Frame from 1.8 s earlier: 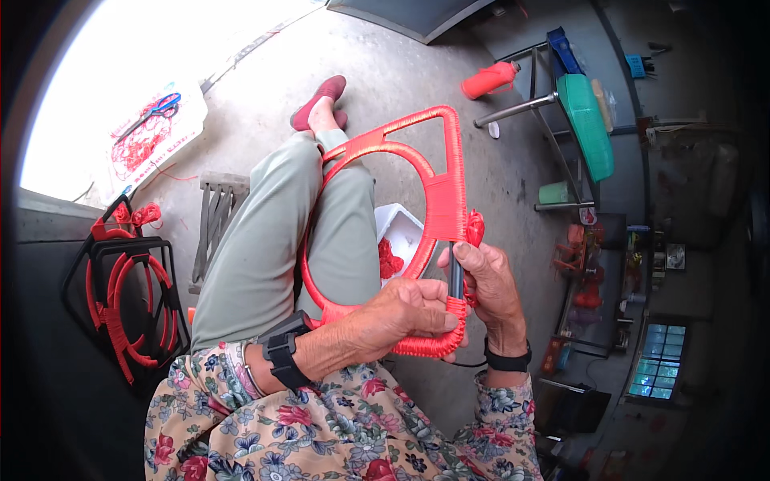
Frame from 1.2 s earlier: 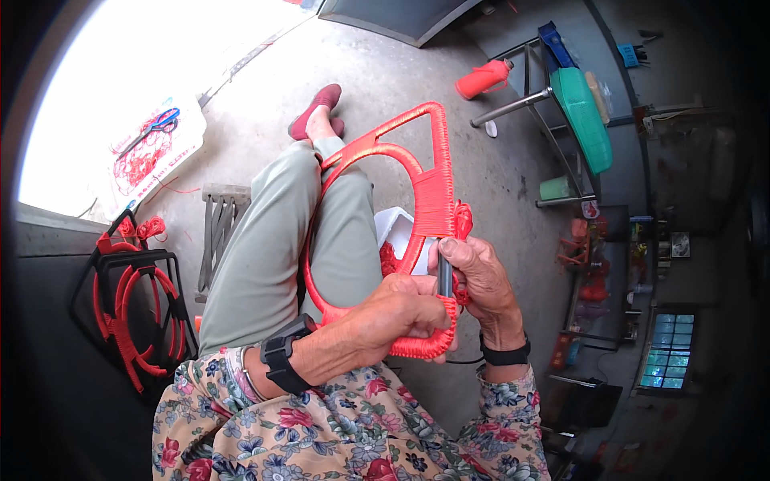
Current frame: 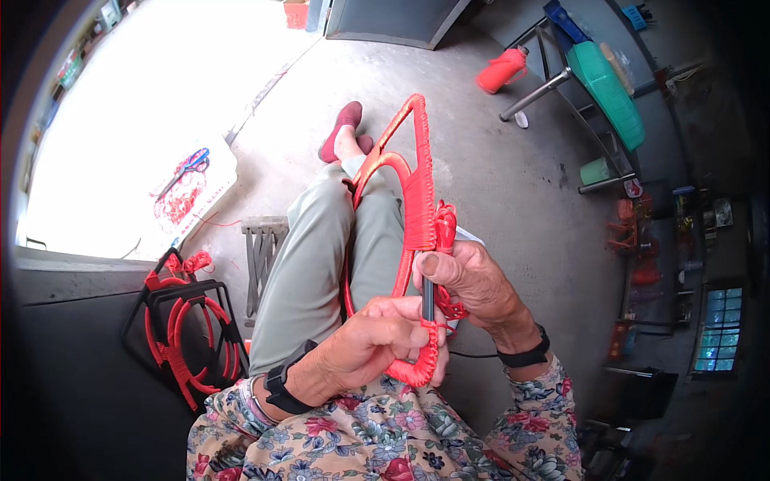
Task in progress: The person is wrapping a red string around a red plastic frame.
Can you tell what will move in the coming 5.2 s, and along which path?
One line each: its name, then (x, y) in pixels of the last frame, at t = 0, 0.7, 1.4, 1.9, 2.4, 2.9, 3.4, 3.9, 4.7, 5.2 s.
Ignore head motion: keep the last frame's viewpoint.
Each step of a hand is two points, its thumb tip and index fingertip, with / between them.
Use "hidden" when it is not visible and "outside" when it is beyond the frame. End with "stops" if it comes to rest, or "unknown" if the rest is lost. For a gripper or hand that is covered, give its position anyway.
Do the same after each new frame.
red string-wrapped plastic frame: (397, 234) (417, 257) (425, 257) (420, 251) (420, 256) (419, 256) (419, 259) (404, 249) (388, 259) (391, 259)
bundle of red string: (446, 243) (487, 256) (511, 271) (525, 302) (521, 309) (508, 303) (504, 320) (461, 315) (502, 342) (496, 310)
left hand: (424, 333)/(442, 334) (472, 319)/(482, 337) (467, 371)/(470, 350) (479, 362)/(478, 338) (480, 365)/(479, 339) (478, 366)/(477, 340) (462, 383)/(458, 356) (446, 312)/(452, 304) (392, 342)/(399, 341) (398, 326)/(398, 307)
right hand: (428, 250)/(417, 275) (476, 263)/(460, 287) (510, 273)/(487, 287) (509, 310)/(502, 317) (507, 315)/(500, 322) (488, 314)/(484, 315) (482, 334)/(476, 331) (435, 342)/(432, 316) (475, 356)/(474, 357) (477, 329)/(474, 304)

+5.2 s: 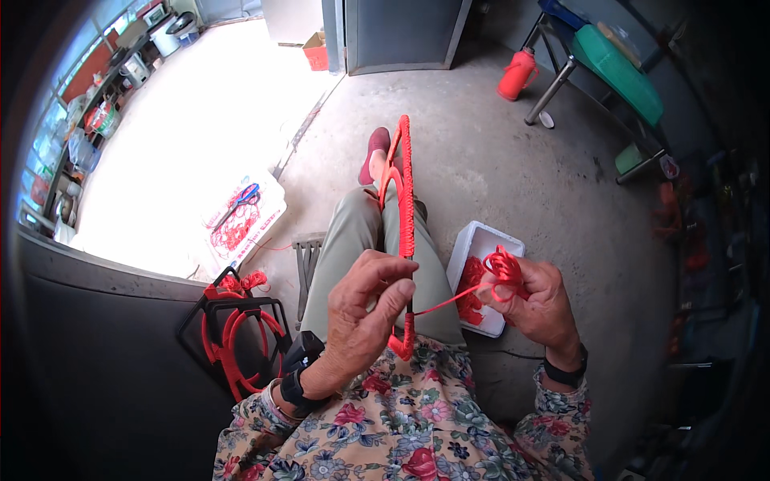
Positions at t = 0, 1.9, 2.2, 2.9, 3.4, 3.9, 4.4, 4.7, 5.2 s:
red string-wrapped plastic frame: (402, 231) (396, 232) (405, 236) (415, 239) (411, 232) (414, 231) (403, 234) (408, 234) (401, 236)
bundle of red string: (504, 272) (463, 266) (625, 298) (390, 432) (341, 424) (326, 407) (440, 318) (422, 301) (381, 291)
left hand: (412, 288)/(413, 273) (401, 308)/(419, 309) (423, 333)/(436, 320) (431, 336)/(435, 314) (427, 334)/(412, 307) (425, 331)/(411, 317) (385, 286)/(390, 290) (395, 295)/(395, 298) (373, 294)/(375, 292)
right hand: (485, 288)/(485, 270) (479, 282)/(480, 264) (630, 314)/(610, 316) (394, 460)/(383, 427) (355, 443)/(327, 414) (345, 420)/(339, 399) (454, 323)/(459, 296) (420, 306)/(419, 288) (404, 301)/(395, 279)

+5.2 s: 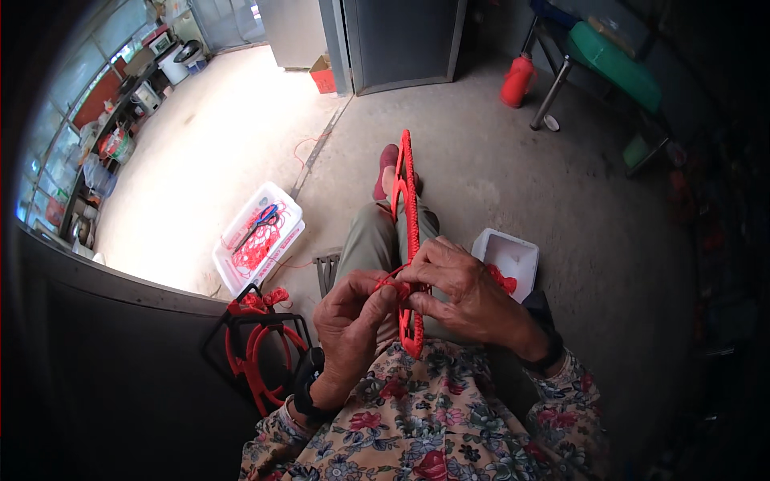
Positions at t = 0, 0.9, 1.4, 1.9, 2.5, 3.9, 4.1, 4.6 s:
red string-wrapped plastic frame: (409, 238) (415, 240) (422, 239) (419, 241) (424, 247) (409, 242) (418, 239) (421, 242)
bundle of red string: (395, 290) (578, 287) (581, 266) (515, 226) (469, 283) (411, 263) (426, 268) (421, 281)
left hand: (387, 292)/(389, 291) (411, 308)/(423, 312) (423, 306)/(432, 315) (426, 315)/(434, 322) (439, 315)/(449, 317) (400, 275)/(401, 270) (414, 294)/(416, 294) (423, 300)/(427, 304)
right hand: (417, 299)/(407, 279) (584, 302)/(562, 301) (581, 282)/(564, 281) (520, 246)/(514, 232) (451, 304)/(459, 301) (447, 276)/(447, 256) (451, 305)/(449, 294) (449, 306)/(443, 289)

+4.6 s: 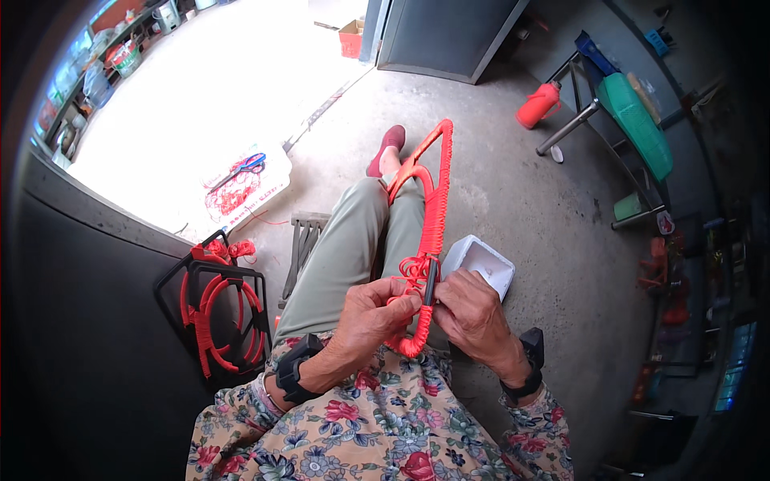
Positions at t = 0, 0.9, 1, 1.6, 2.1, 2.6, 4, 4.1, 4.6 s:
red string-wrapped plastic frame: (426, 234) (431, 231) (432, 225) (420, 225) (414, 227) (413, 221) (422, 233) (421, 233) (427, 233)
bundle of red string: (415, 274) (483, 351) (480, 353) (475, 328) (427, 294) (389, 266) (516, 294) (493, 294) (481, 310)
left hand: (414, 294)/(415, 299) (429, 328)/(431, 308) (421, 328)/(423, 316) (403, 280)/(405, 292) (395, 285)/(388, 287) (383, 273)/(376, 278) (410, 281)/(428, 299) (409, 282)/(427, 300) (414, 294)/(425, 311)
right hand: (436, 306)/(435, 287) (532, 403)/(474, 422) (510, 409)/(438, 431) (492, 343)/(493, 325) (412, 298)/(416, 288) (407, 278)/(409, 256) (512, 324)/(502, 285) (483, 318)/(472, 280) (466, 325)/(461, 332)

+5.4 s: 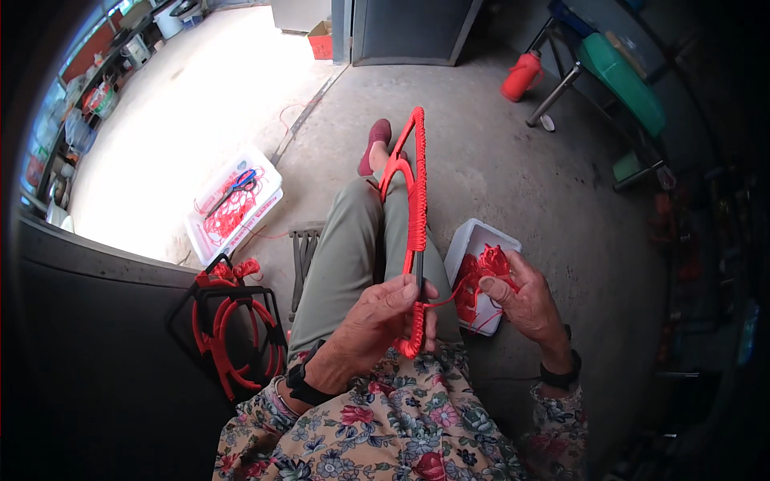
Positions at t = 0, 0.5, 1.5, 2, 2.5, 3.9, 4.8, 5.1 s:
bundle of red string: (493, 268) (419, 241) (469, 271) (624, 325) (547, 384) hidden (589, 255) (577, 303)
left hand: (413, 285)/(427, 295) (387, 254)/(387, 241) (436, 314)/(438, 303) (426, 309)/(433, 305) (433, 314)/(438, 298) (391, 281)/(397, 286) (373, 276)/(398, 289) (401, 266)/(439, 279)
right hand: (489, 280)/(491, 274) (423, 255)/(432, 231) (478, 287)/(480, 268) (630, 343)/(609, 339) (546, 406)/(539, 391) (418, 299)/(422, 286) (585, 270)/(565, 284) (590, 318)/(574, 320)

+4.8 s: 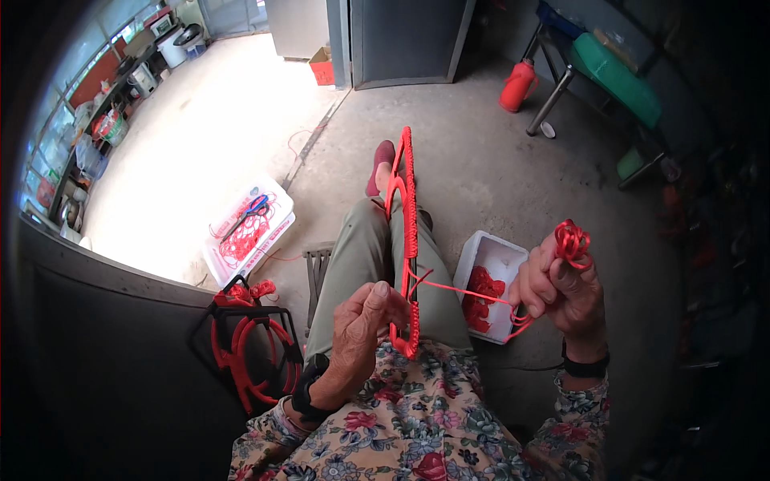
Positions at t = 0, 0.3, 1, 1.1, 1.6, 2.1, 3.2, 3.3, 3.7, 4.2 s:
bundle of red string: (571, 245) (571, 296) (544, 251) (467, 268) (412, 252) (394, 251) (586, 251) (588, 256) (489, 304) (380, 337)
left hand: (377, 284)/(402, 296) (403, 275)/(440, 285) (411, 299)/(417, 305) (371, 283)/(375, 276) (381, 277)/(384, 271) (374, 279)/(379, 280) (423, 309)/(437, 306) (423, 309)/(437, 305) (433, 316)/(441, 306) (426, 333)/(427, 305)
right hand: (568, 260)/(552, 276) (584, 308)/(572, 313) (549, 262)/(546, 251) (489, 269)/(486, 253) (432, 274)/(432, 259) (436, 295)/(440, 285) (593, 270)/(555, 279) (598, 281)/(559, 288) (489, 319)/(491, 305) (377, 356)/(365, 319)

